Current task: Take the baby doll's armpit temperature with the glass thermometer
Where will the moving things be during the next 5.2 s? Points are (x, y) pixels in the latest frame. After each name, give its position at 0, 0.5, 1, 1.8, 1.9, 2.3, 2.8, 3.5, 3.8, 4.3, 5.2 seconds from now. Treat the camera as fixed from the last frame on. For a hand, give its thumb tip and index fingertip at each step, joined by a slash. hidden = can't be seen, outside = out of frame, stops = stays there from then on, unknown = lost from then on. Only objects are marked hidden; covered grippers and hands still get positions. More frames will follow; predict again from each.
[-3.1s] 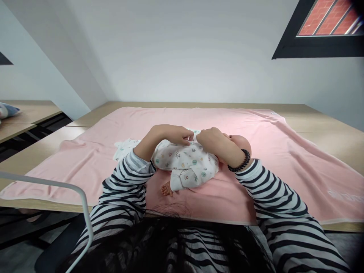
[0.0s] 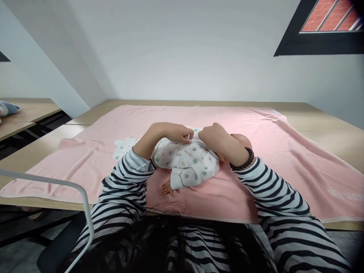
right hand: (211, 139)/(209, 146) (209, 143)/(211, 146) (199, 146)/(201, 146) (204, 147)/(205, 149) (204, 147)/(206, 149) (206, 149)/(204, 150) (207, 151)/(205, 149) (207, 151)/(208, 150) (207, 152)/(206, 150) (205, 152)/(203, 148) (206, 153)/(203, 149)

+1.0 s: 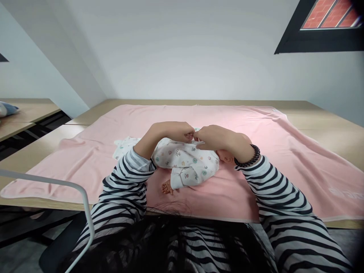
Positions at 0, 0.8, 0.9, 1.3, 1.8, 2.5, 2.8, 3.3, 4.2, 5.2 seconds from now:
right hand: (199, 146)/(202, 145) (204, 147)/(206, 148) (204, 147)/(206, 148) (207, 148)/(204, 149) (207, 150)/(206, 149) (207, 150)/(208, 150) (207, 151)/(206, 149) (205, 151)/(203, 148) stops

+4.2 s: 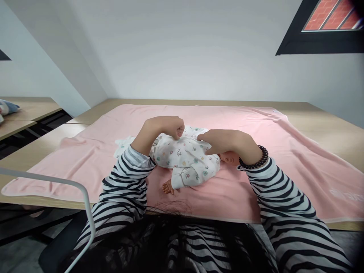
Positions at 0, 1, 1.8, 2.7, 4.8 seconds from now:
left hand: (175, 138)/(177, 137) (173, 136)/(173, 133) (165, 151)/(170, 155) (173, 145)/(173, 140) (188, 125)/(183, 130)
right hand: (207, 152)/(204, 148) (206, 151)/(204, 148) (211, 161)/(209, 160) (212, 146)/(210, 143) (231, 137)/(228, 138)

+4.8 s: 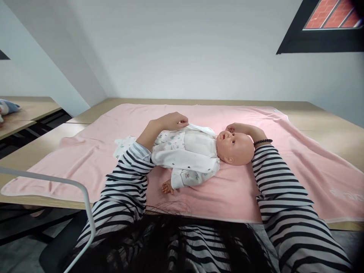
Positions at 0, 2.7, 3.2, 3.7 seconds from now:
left hand: (188, 124)/(183, 129) (179, 128)/(180, 129) (177, 132)/(173, 134) (181, 124)/(179, 130)
right hand: (231, 137)/(229, 137) (199, 139)/(199, 139) (213, 132)/(211, 136) (212, 132)/(208, 133)

